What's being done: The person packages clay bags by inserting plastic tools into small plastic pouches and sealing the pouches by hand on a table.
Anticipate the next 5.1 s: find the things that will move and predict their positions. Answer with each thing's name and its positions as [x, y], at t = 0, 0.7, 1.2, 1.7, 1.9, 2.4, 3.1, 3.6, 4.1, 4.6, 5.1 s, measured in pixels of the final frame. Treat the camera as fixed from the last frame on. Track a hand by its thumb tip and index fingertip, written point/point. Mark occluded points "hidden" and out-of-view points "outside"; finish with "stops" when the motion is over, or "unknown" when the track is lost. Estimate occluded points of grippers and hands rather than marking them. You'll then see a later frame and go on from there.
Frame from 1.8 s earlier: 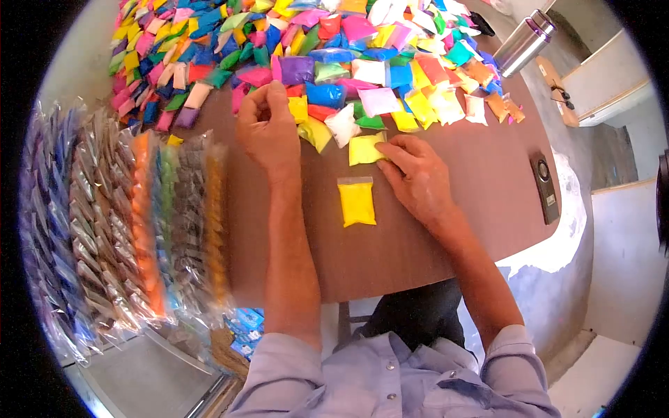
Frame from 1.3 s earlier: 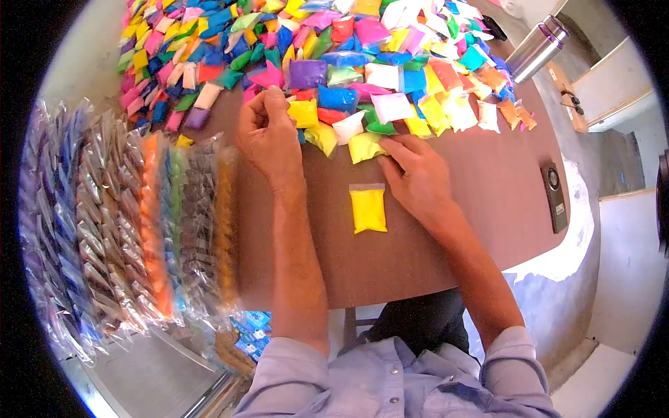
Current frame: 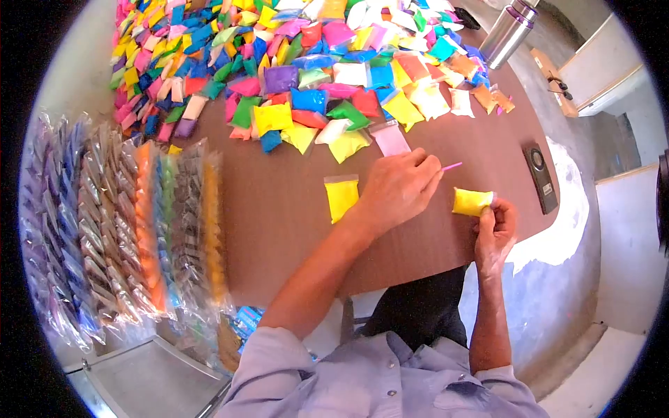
bright yellow clay pouch: [471, 203] [480, 211] [473, 201] [469, 203] [473, 206] [463, 205] [461, 205] [457, 206] [455, 205] [455, 203] [459, 198]
pink plastic clay tool: [447, 168] [449, 208] [448, 233] stops
left hand: [438, 174]/[431, 172] [476, 222]/[460, 217] [467, 212]/[453, 206] [465, 206]/[449, 206] [468, 210]/[452, 208] [463, 200]/[453, 199] [462, 200]/[451, 198] [463, 201]/[459, 196] [463, 199]/[460, 188] [461, 202]/[457, 193] [455, 204]/[453, 194]
right hand: [488, 210]/[489, 201] [495, 208]/[492, 197] [481, 204]/[477, 192] [478, 206]/[475, 195] [479, 206]/[476, 199] [473, 209]/[468, 199] [467, 210]/[462, 200] [458, 209]/[460, 198] [459, 211]/[458, 200] [459, 210]/[459, 201] [467, 207]/[464, 197]

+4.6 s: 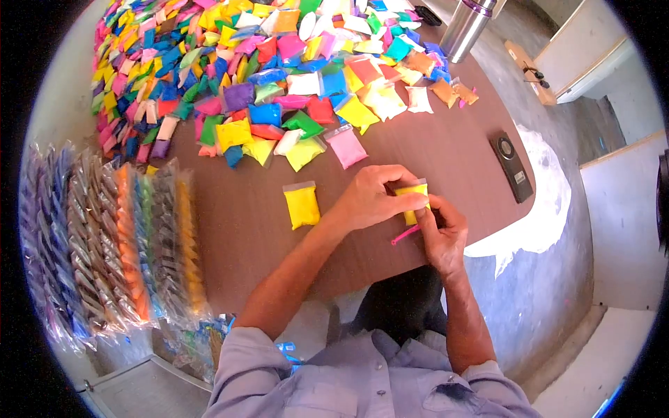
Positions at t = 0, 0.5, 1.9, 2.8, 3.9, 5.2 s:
bright yellow clay pouch: [413, 200] [417, 195] [426, 192] [427, 191] [423, 200] [417, 216]
right hand: [418, 207]/[418, 197] [425, 203]/[423, 193] [433, 200]/[429, 191] [431, 202]/[428, 194] [429, 202]/[429, 189] [434, 204]/[429, 205]

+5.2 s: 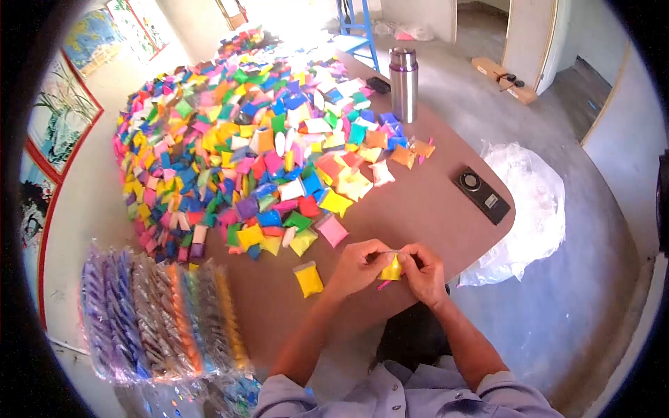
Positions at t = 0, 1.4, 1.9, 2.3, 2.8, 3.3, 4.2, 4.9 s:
bright yellow clay pouch: [391, 269] [393, 346] [390, 353] [391, 357] [391, 356] [388, 353] stops
left hand: [389, 258]/[389, 257] [388, 353]/[385, 352] [382, 353]/[381, 349] [380, 350]/[379, 349] [385, 352]/[382, 354] [386, 355]/[384, 353] [391, 358]/[386, 352] [392, 358]/[386, 351]
right hand: [402, 255]/[399, 257] [400, 340]/[391, 336] [395, 346]/[388, 344] [391, 351]/[385, 348] [393, 346]/[389, 345] stops

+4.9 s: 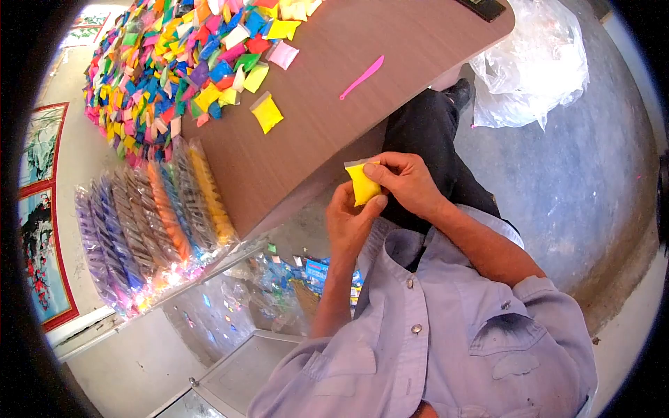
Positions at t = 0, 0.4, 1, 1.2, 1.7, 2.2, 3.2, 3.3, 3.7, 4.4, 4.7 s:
bright yellow clay pouch: [363, 182] [364, 182] [365, 185] [365, 191] [368, 197] [367, 185] [337, 123] [341, 106] [397, 56] [384, 51] [388, 48]
pink plastic clay tool: [363, 77] [363, 77] [363, 77] [363, 77] [363, 77] [363, 77] [363, 77] [363, 77] [366, 72] [345, 85] [345, 84]
left hand: [376, 192]/[368, 184] [365, 192]/[365, 189] [357, 187]/[358, 186] [352, 184]/[355, 184] [354, 185]/[358, 184] [358, 177]/[361, 172] [330, 122]/[338, 119] [328, 112]/[335, 110] [349, 86]/[341, 82] [331, 99]/[324, 97] [334, 99]/[327, 98]
right hand: [367, 170]/[364, 171] [368, 169]/[363, 174] [367, 171]/[364, 174] [365, 176]/[363, 179] [367, 174]/[365, 179] [368, 164]/[366, 168] [338, 94]/[339, 107] [345, 78]/[347, 87] [396, 35]/[398, 31] [395, 58]/[388, 41] [394, 65]/[387, 41]

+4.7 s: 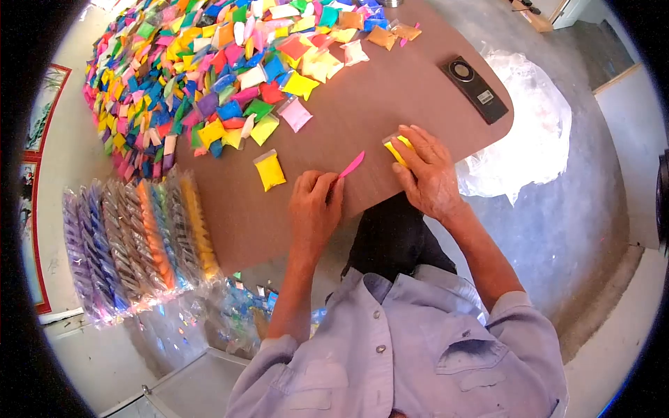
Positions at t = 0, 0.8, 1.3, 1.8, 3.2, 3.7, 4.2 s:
pink plastic clay tool: [350, 166] [352, 169] [352, 170] [371, 159] [406, 131] [401, 126] [387, 141]
left hand: [340, 182]/[334, 180] [342, 180]/[336, 179] [341, 181]/[336, 178] [360, 177]/[358, 171] [400, 131]/[396, 131] [394, 128]/[389, 127] [385, 148]/[379, 148]
right hand: [400, 165]/[399, 141] [420, 173]/[424, 148] [416, 173]/[420, 148] [416, 173]/[420, 149] [424, 167]/[423, 155] stops

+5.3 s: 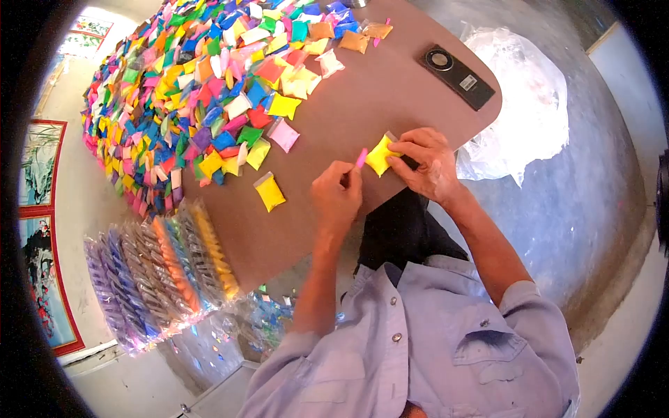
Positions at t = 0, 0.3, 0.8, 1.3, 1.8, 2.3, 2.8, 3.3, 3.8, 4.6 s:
bright yellow clay pouch: [383, 155] [382, 153] [380, 153] [379, 151] [377, 151] [378, 152] [377, 153] [370, 155] [369, 156] [274, 179]
pink plastic clay tool: [361, 160] [380, 164] [374, 157] [377, 156] [374, 157] [369, 152] [350, 147] [253, 211] [247, 214] [247, 213]
left hand: [355, 168]/[352, 168] [376, 172]/[371, 172] [369, 167]/[364, 171] [373, 167]/[368, 170] [371, 169]/[367, 171] [366, 161]/[362, 162] [347, 153]/[344, 158] [255, 219]/[254, 220] [248, 223]/[248, 224] [248, 223]/[249, 223]
right hand: [395, 160]/[396, 149] [393, 160]/[397, 150] [391, 161]/[397, 147] [390, 167]/[394, 146] [391, 166]/[395, 146] [391, 166]/[394, 147] [393, 167]/[392, 146] [389, 172]/[383, 153] [379, 178]/[376, 153] [288, 189]/[277, 181]

